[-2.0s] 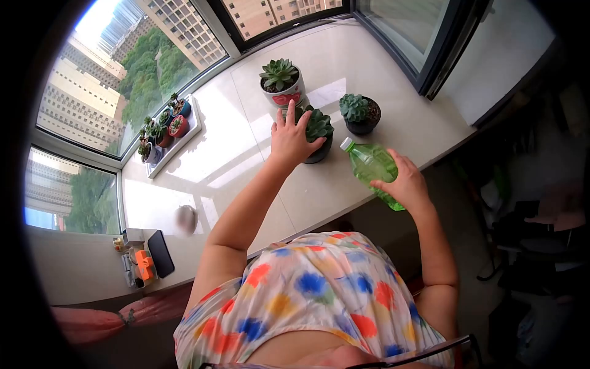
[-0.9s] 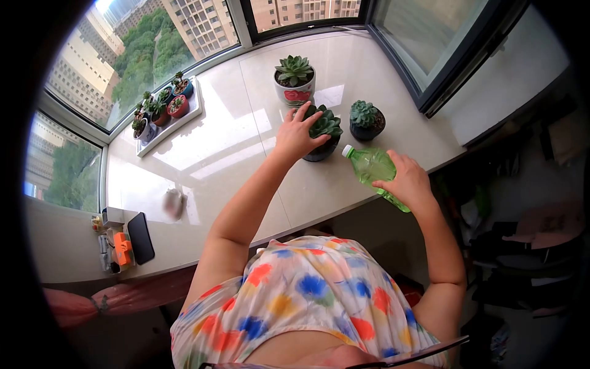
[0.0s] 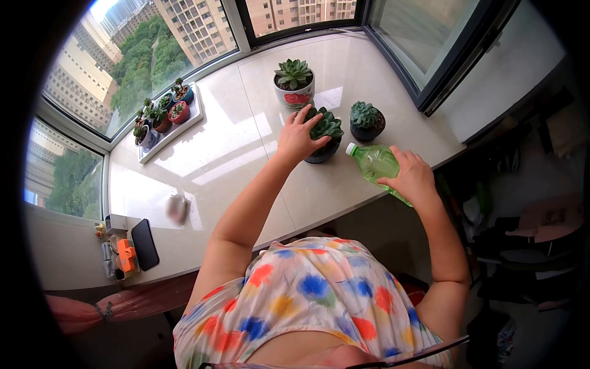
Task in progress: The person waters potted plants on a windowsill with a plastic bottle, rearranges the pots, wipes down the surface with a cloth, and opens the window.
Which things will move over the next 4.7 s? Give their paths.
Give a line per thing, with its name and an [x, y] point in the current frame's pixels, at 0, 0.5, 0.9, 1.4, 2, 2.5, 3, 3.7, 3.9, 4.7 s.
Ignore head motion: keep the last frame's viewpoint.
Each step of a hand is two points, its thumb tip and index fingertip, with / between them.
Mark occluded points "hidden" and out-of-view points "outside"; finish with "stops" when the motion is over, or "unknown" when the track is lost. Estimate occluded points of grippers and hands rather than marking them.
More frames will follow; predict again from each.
green plastic bottle: [380, 170] [376, 170] [371, 170] [374, 169] [377, 174] [366, 173] [362, 176] [359, 155] [358, 154] [370, 142]
large succulent in dark pot: [322, 137] [322, 137] [322, 137] [321, 136] [311, 140] [300, 140] stops
left hand: [328, 139]/[320, 115] [328, 140]/[321, 115] [329, 140]/[322, 116] [335, 153]/[331, 115] [304, 164]/[326, 134] [307, 166]/[308, 125] [311, 153]/[308, 126] [303, 142]/[305, 126] stops
right hand: [382, 182]/[393, 148] [379, 181]/[391, 147] [372, 181]/[385, 150] [370, 180]/[390, 154] [373, 184]/[393, 158] [363, 183]/[381, 154] [360, 189]/[376, 157] [363, 170]/[367, 133] [363, 168]/[365, 133] [379, 157]/[376, 122]

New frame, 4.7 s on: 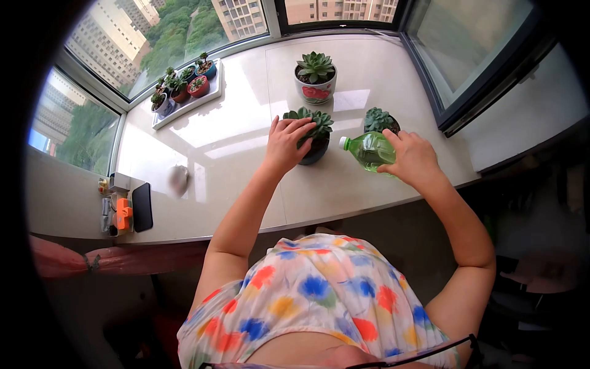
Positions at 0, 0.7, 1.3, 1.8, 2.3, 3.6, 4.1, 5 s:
green plastic bottle: [376, 152] [367, 156] [367, 150] [369, 146] [368, 149] [378, 140] [376, 142] [382, 146]
left hand: [309, 140]/[314, 123] [308, 139]/[314, 123] [308, 140]/[313, 123] [308, 140]/[313, 124] [311, 145]/[313, 124] [376, 154]/[384, 143] [377, 154]/[384, 145] [385, 156]/[386, 147]
right hand: [383, 170]/[387, 132] [372, 173]/[371, 134] [372, 168]/[366, 129] [375, 163]/[368, 123] [373, 167]/[364, 127] [386, 155]/[381, 120] [387, 156]/[380, 121] [393, 159]/[394, 124]

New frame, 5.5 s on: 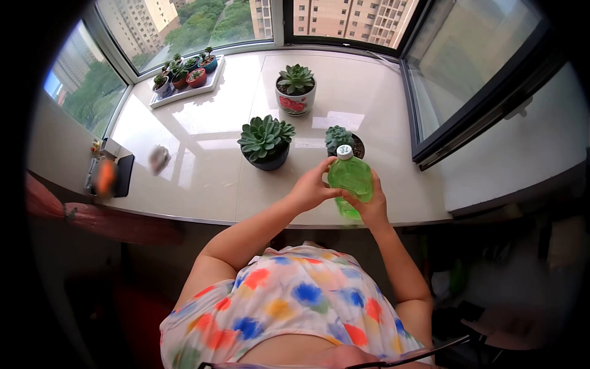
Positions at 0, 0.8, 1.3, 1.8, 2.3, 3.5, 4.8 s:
large succulent in dark pot: [266, 144] [266, 144] [266, 144] [270, 143] [259, 132] [239, 54] [238, 56]
left hand: [343, 193]/[334, 157] [347, 192]/[351, 159] [212, 154]/[212, 147] [243, 146]/[250, 141] [234, 138]/[241, 134] [233, 102]/[230, 96] [301, 130]/[292, 123]
right hand: [343, 196]/[364, 168] [373, 190]/[396, 161] [280, 172]/[299, 143] [273, 161]/[284, 153] [261, 144]/[269, 140] [238, 60]/[242, 63] [372, 196]/[399, 185]

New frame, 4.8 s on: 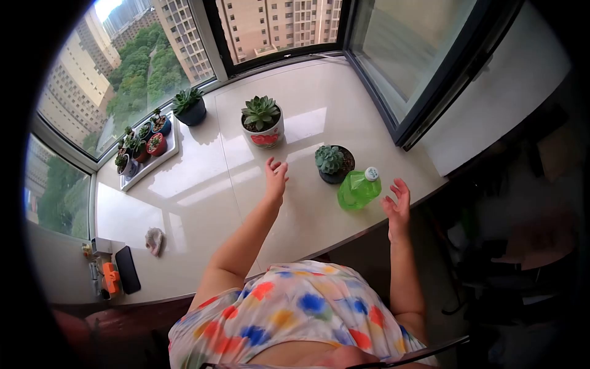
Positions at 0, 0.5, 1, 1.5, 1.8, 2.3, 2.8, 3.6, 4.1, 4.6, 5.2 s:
green plastic bottle: [359, 189] [359, 190] [350, 198] [321, 203] [319, 203] [317, 202] [307, 215] [307, 216] [300, 213] [305, 213] [317, 208]
succulent in white pot with red pattern: [263, 122] [263, 122] [261, 132] [252, 175] [253, 178] [263, 177] stops
left hand: [286, 161]/[272, 156] [255, 127]/[252, 132] [257, 142]/[251, 142] [247, 190]/[235, 186] [241, 199]/[217, 181] [269, 199]/[242, 182] [254, 193]/[249, 191] [254, 193]/[248, 197] [254, 193]/[248, 197] unknown
right hand: [382, 200]/[400, 179] [356, 205]/[368, 174] [345, 213]/[361, 185] [319, 220]/[330, 189] [318, 219]/[329, 187] [313, 220]/[322, 188] [311, 226]/[319, 189] [313, 226]/[322, 188] [308, 223]/[316, 185] [312, 223]/[320, 185] [323, 217]/[332, 177]

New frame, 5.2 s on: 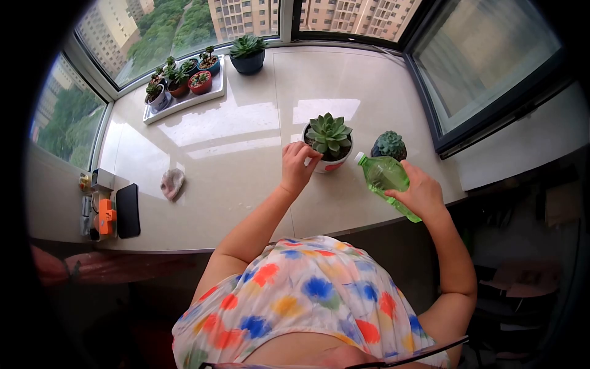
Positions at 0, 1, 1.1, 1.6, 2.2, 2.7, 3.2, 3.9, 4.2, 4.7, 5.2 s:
left hand: [320, 155]/[314, 156] [318, 154]/[305, 131] [316, 152]/[307, 129] [328, 152]/[317, 115] [338, 152]/[344, 136] [338, 153]/[344, 136] [325, 163]/[298, 134] [313, 144]/[312, 117] [308, 141]/[312, 116] [336, 147]/[334, 112] [342, 155]/[354, 126]

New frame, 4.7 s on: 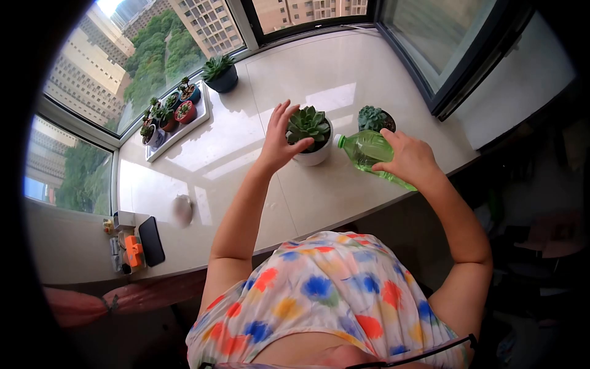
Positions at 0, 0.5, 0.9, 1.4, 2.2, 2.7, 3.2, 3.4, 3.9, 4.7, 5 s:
green plastic bottle: [373, 156] [376, 152] [375, 149] [380, 147] [380, 152] [389, 164] [391, 170] [392, 173] [386, 174] [370, 149] [374, 151]
left hand: [307, 139]/[295, 105] [320, 145]/[321, 113] [320, 140]/[319, 117] [319, 137]/[319, 118] [319, 144]/[317, 114] [304, 152]/[271, 135] [283, 142]/[284, 124] [280, 135]/[286, 119] [328, 140]/[316, 109] [317, 126]/[306, 109] unknown
right hand: [377, 169]/[385, 132] [377, 165]/[386, 129] [378, 162]/[385, 127] [383, 162]/[390, 127] [380, 167]/[392, 132] [387, 174]/[404, 148] [389, 182]/[405, 155] [391, 185]/[407, 157] [387, 187]/[401, 156] [373, 164]/[378, 130] [377, 164]/[382, 130]

